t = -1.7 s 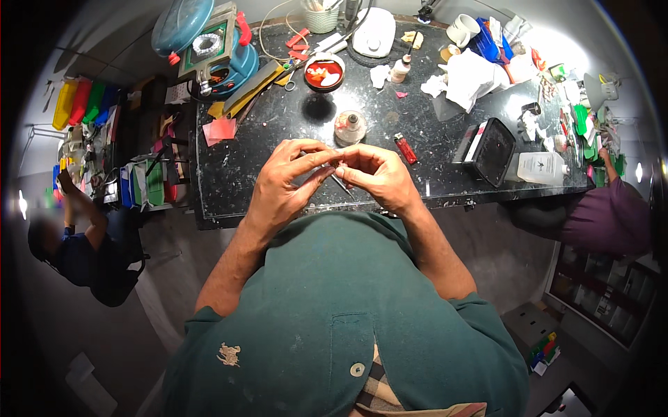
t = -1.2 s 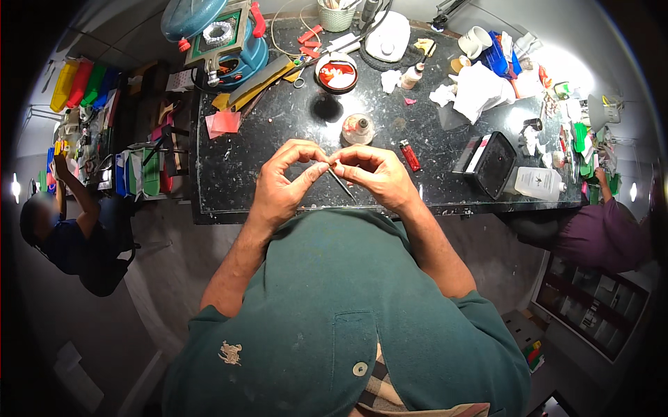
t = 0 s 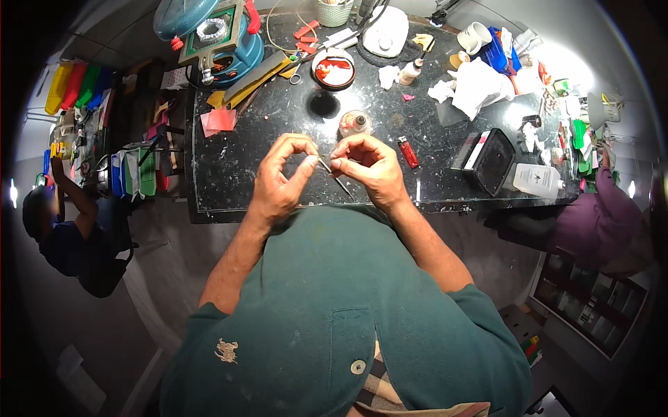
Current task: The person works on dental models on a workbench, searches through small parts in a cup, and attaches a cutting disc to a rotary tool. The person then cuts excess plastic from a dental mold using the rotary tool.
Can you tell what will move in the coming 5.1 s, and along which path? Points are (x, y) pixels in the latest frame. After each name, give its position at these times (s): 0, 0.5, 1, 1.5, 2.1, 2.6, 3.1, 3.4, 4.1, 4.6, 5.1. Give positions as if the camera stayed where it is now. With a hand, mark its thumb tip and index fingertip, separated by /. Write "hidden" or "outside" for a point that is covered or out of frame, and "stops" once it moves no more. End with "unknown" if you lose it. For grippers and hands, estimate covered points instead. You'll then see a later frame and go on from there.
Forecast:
glass spirit lamp: (355, 124) (355, 124) (355, 124) (355, 124) (355, 124) (355, 124) (349, 107) (339, 97) stops
thin metal wax tool: (338, 181) (338, 181) (338, 181) (338, 181) (338, 181) (338, 181) (338, 181) (338, 181) (280, 180) (253, 127) (248, 126)
tiny dental piece: (330, 158) (347, 68) (436, 110) hidden hidden hidden hidden hidden hidden hidden hidden
left hand: (313, 160)/(311, 157) (261, 146)/(259, 143) (249, 152)/(249, 154) (245, 131)/(244, 131) (226, 147)/(230, 162) (290, 177)/(288, 173) (312, 181)/(312, 162) (315, 182)/(321, 162) (275, 181)/(275, 179) (244, 140)/(240, 139) (276, 171)/(272, 153)
right hand: (338, 163)/(338, 152) (349, 77)/(349, 68) (439, 110)/(440, 109) (347, 158)/(355, 166) (281, 153)/(284, 146) (362, 154)/(382, 132) (338, 132)/(357, 97) (358, 117)/(366, 90) (364, 119)/(365, 115) (381, 83)/(383, 84) (358, 104)/(355, 99)

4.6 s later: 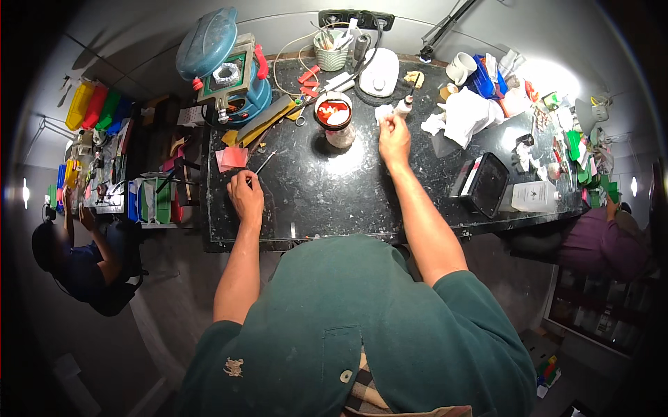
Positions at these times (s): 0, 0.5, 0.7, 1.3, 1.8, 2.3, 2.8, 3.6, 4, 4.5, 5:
dental mold in clear plastic sheet: (225, 73) (225, 73) (225, 73) (225, 73) (225, 73) hidden hidden hidden (210, 203) (294, 175) (285, 162)
vacuum former clamp frame: (228, 78) (228, 78) (228, 78) (228, 78) (228, 78) (235, 92) (217, 82) (241, 61) (233, 70) stops
left hand: (256, 176)/(252, 175) (285, 203)/(282, 187) (254, 196)/(281, 185) (183, 185)/(215, 162) (181, 151)/(185, 145) (256, 114)/(237, 97) (236, 117)/(221, 100) (216, 109)/(217, 95) (213, 209)/(209, 201) (294, 191)/(295, 177) (281, 189)/(271, 170)
right hand: (380, 121)/(382, 122) (356, 140)/(353, 135) (269, 221)/(251, 190) (221, 194)/(216, 167) (245, 144)/(254, 137) (230, 116)/(234, 128) (219, 87)/(217, 96) (209, 86)/(207, 95) (278, 190)/(285, 207) (347, 269)/(341, 273) (371, 318)/(371, 302)

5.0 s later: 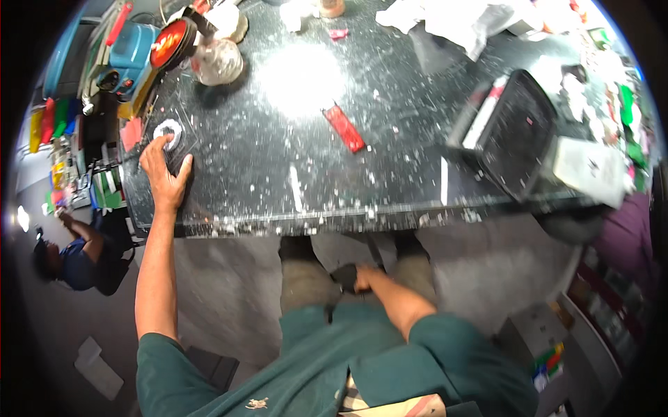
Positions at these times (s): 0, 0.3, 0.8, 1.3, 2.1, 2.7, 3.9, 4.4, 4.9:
dental mold in clear plastic sheet: (168, 133) (158, 142) (161, 146) (185, 158) (212, 149) (204, 156) stops
small pink wax piece: (337, 33) (337, 33) (337, 33) (337, 33) (384, 84) (456, 198) (496, 201) (486, 195) (490, 193)
black plastic box with lid: (508, 132) (508, 132) (508, 132) (508, 132) (508, 132) hidden (518, 138) (514, 127) (516, 113)
black chair: (347, 277) (346, 286) (343, 241) (342, 223) (439, 331) stops
left hand: (182, 164)/(162, 145) (177, 168)/(154, 150) (176, 167)/(163, 150) (200, 178)/(177, 146) (228, 180)/(207, 143) (313, 182)/(341, 171) (483, 175)/(497, 168) (477, 158)/(503, 166) (492, 142)/(521, 145)
right hand: (352, 291)/(354, 269) (354, 289)/(359, 269) (358, 255)/(364, 242) (344, 245)/(353, 228) (335, 31)/(343, 21) (465, 173)/(478, 160) (495, 198)/(502, 206) (488, 194)/(496, 199) (492, 193)/(499, 192)

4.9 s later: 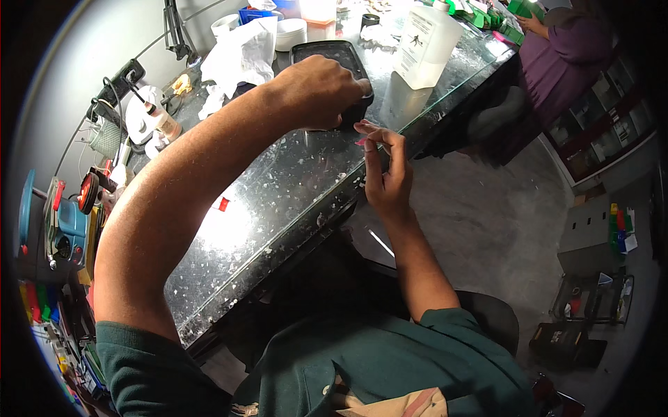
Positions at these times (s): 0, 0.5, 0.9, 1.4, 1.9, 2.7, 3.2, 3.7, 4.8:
small pink wax piece: (361, 142) (357, 132) (349, 92) hidden hidden hidden hidden hidden hidden
yellow dental cast: (182, 83) (182, 83) (182, 83) (182, 83) (182, 83) (201, 78) (207, 76) (199, 68) (307, 1)
left hand: (332, 112)/(351, 89) (327, 100)/(341, 80) (309, 80)/(319, 55) (321, 125)/(329, 98) (120, 255)/(112, 258) (73, 266)/(58, 259) (65, 262)/(75, 271) (71, 273)/(73, 270) (71, 263)/(69, 261)
right hand: (369, 142)/(371, 135) (366, 130)/(368, 122) (365, 78)/(366, 71) (348, 85)/(348, 71) (340, 57)/(343, 54) (201, 72)/(205, 67) (209, 73)/(211, 65) (207, 73)/(209, 61) (294, 5)/(308, 5)

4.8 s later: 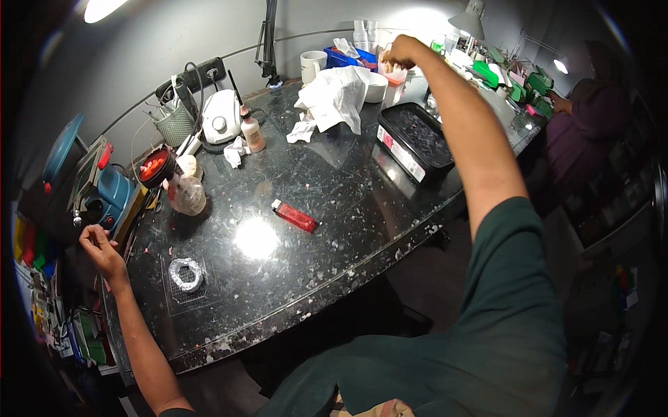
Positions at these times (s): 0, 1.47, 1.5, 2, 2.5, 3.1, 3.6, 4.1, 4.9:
glass spirit lamp: (187, 195) (187, 195) (187, 195) (187, 195) (187, 195) (187, 195) (189, 195) (204, 212) (208, 188)
large white paper towel: (336, 97) (309, 94) (307, 94) (291, 85) (284, 80) stops
small spirit lamp cap: hidden (302, 115) (302, 115) (302, 115) (302, 115) (311, 101) (198, 167) (193, 196) (202, 159)
pan of red wax on stand: (156, 167) (156, 167) (156, 167) (156, 167) (156, 167) (156, 167) (156, 167) (156, 167) (170, 155)
left hand: (97, 230)/(94, 226) (106, 227)/(102, 217) (106, 227)/(102, 217) (106, 234)/(101, 222) (105, 232)/(100, 220) (154, 219)/(148, 213) (204, 205)/(184, 191) (210, 229)/(195, 203) (183, 200)/(160, 172)
right hand: (379, 61)/(389, 64) (302, 90)/(317, 79) (299, 88)/(315, 78) (285, 79)/(296, 72) (278, 55)/(301, 33) (314, 97)/(319, 91) (196, 162)/(203, 146) (187, 196)/(189, 175) (208, 207)/(215, 174)

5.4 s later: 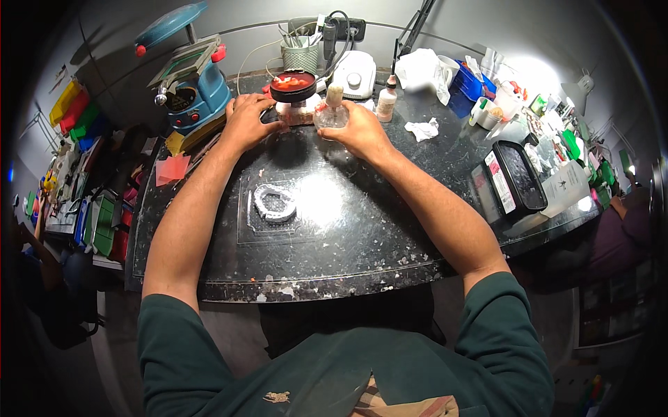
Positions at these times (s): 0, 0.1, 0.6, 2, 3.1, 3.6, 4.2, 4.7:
black plastic box with lid: (515, 180) (515, 180) (515, 180) (515, 180) (515, 180) (515, 180) (468, 148) (450, 113)
crumpled white tissue: (366, 105) (366, 105) (366, 105) (366, 105) (393, 129) hidden hidden hidden
crumpled white tissue: (422, 129) (422, 129) (422, 129) (422, 129) hidden (481, 96) hidden hidden
left hand: (283, 128)/(272, 102) (283, 127)/(272, 103) (283, 127)/(273, 106) (277, 123)/(269, 101) (217, 158)/(217, 146) (188, 147)/(193, 140) (178, 146)/(185, 137) (172, 150)/(178, 143)
right hand: (321, 135)/(340, 110) (321, 134)/(340, 111) (320, 131)/(339, 106) (317, 127)/(340, 96) (387, 133)/(387, 124) (471, 94)/(482, 100) (442, 141)/(478, 119) (428, 92)/(462, 93)

